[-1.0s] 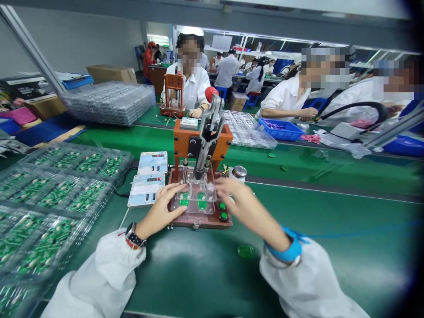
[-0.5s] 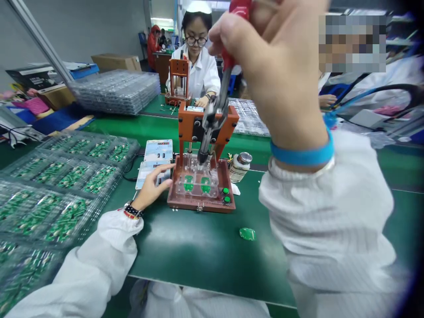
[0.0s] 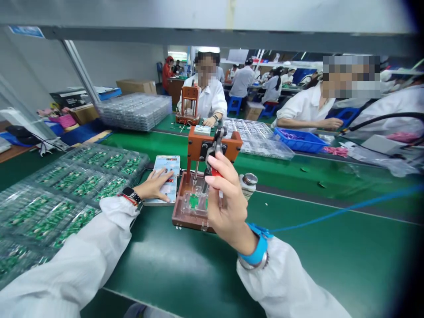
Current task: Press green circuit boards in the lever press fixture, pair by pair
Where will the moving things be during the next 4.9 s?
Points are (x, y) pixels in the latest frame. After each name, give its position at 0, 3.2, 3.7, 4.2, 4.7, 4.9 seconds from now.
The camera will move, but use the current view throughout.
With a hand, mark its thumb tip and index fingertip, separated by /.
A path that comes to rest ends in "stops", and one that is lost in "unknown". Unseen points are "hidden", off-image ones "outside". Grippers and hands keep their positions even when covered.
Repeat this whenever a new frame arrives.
red-handled press lever: (214, 172) hidden hidden (223, 170) (219, 174) (217, 173)
left hand: (172, 202)/(173, 173) (37, 204)/(34, 206) (36, 208)/(33, 206) (40, 195)/(35, 200) (215, 277)/(214, 273) (208, 281)/(217, 277)

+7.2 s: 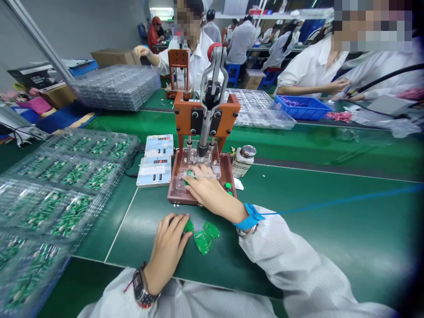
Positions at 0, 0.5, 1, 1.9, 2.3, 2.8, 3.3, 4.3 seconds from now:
red-handled press lever: (214, 52) (214, 52) (214, 52) (214, 52) (214, 52) (214, 52) (213, 85) (212, 153)
green circuit board: (189, 178) (234, 166) (317, 143) (317, 143) (317, 143) (317, 143) hidden hidden
green circuit board: (188, 227) (191, 244) (189, 246) (189, 181) stops
green circuit board: (201, 238) (201, 238) (204, 214) (208, 178) (206, 181) stops
left hand: (187, 229)/(190, 216) (191, 251)/(193, 226) (194, 254)/(194, 229) (190, 185)/(195, 178) (189, 184)/(182, 160) (185, 184)/(178, 158) (168, 170)/(168, 150) (161, 182)/(162, 151)
right hand: (190, 186)/(183, 180) (275, 141)/(282, 138) unknown

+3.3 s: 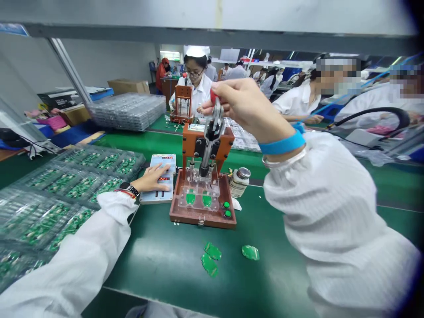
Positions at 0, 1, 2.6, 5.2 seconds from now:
red-handled press lever: (215, 123) (215, 175) (220, 173) (217, 173)
left hand: (170, 187)/(171, 168) (163, 198)/(166, 169) (69, 211)/(65, 202) (52, 211)/(47, 213)

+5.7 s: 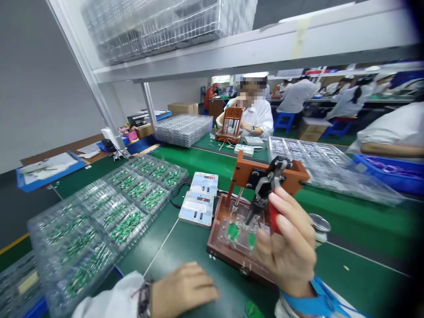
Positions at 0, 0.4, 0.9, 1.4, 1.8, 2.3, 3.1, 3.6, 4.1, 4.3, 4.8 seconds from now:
red-handled press lever: (275, 216) (281, 219) (283, 131) stops
green circuit board: hidden hidden hidden hidden (221, 311) (221, 311) (218, 232) (231, 232) stops
green circuit board: hidden hidden hidden hidden (226, 296) (226, 296) (217, 287) (226, 290) (258, 244) (259, 243) (255, 243)
left hand: (213, 299)/(222, 301) outside outside/(246, 301) outside/(242, 317) (214, 312)/(227, 290) (220, 317)/(218, 271) (219, 239)/(224, 224) (234, 237)/(242, 224) (233, 238)/(240, 217) stops
right hand: (258, 226)/(287, 223) (266, 225)/(263, 206) (310, 168)/(311, 159) (251, 247)/(246, 235) (231, 238)/(226, 229) unknown

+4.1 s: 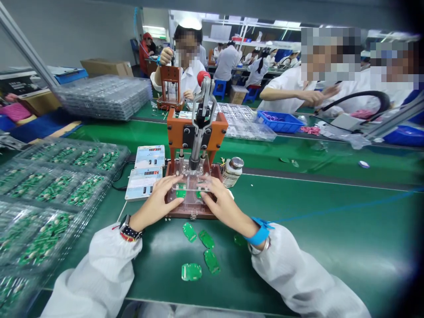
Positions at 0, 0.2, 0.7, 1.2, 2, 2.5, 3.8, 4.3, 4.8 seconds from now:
red-handled press lever: (203, 79) (203, 79) (203, 79) (203, 79) (200, 121) (198, 156) hidden hidden (200, 164)
left hand: (181, 197)/(184, 178) (181, 197)/(185, 180) (182, 198)/(186, 178) (181, 197)/(184, 177) (159, 173)/(159, 167) unknown
right hand: (204, 193)/(194, 188) (198, 197)/(195, 187) (198, 200)/(195, 193) (219, 180)/(205, 178) unknown

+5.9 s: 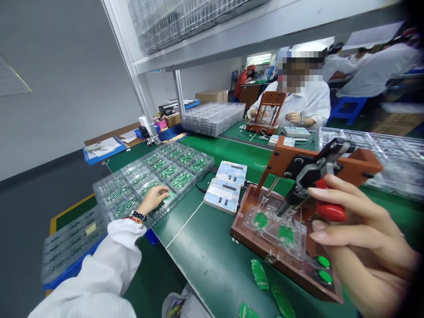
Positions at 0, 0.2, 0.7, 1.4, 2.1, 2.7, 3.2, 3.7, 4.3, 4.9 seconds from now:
red-handled press lever: (329, 203) (329, 204) (329, 205) (330, 205) (329, 204) (361, 197) (351, 107) stops
green circuit board: hidden hidden hidden hidden hidden (245, 293) (239, 275) (246, 279) stops
left hand: (171, 194)/(170, 191) (172, 199)/(171, 189) (159, 206)/(162, 190) (159, 207)/(161, 189) (161, 206)/(162, 192) (242, 282)/(253, 303) (222, 291)/(240, 268) (226, 286)/(244, 267) (228, 290)/(240, 262) (236, 277)/(246, 262)
right hand: (314, 225)/(312, 244) (314, 228)/(315, 247) (303, 225)/(305, 240) (299, 219)/(299, 235) (302, 222)/(299, 233) (327, 195)/(348, 165) (409, 214)/(405, 203) (279, 239)/(271, 227) (259, 224)/(252, 214) (260, 222)/(252, 216)

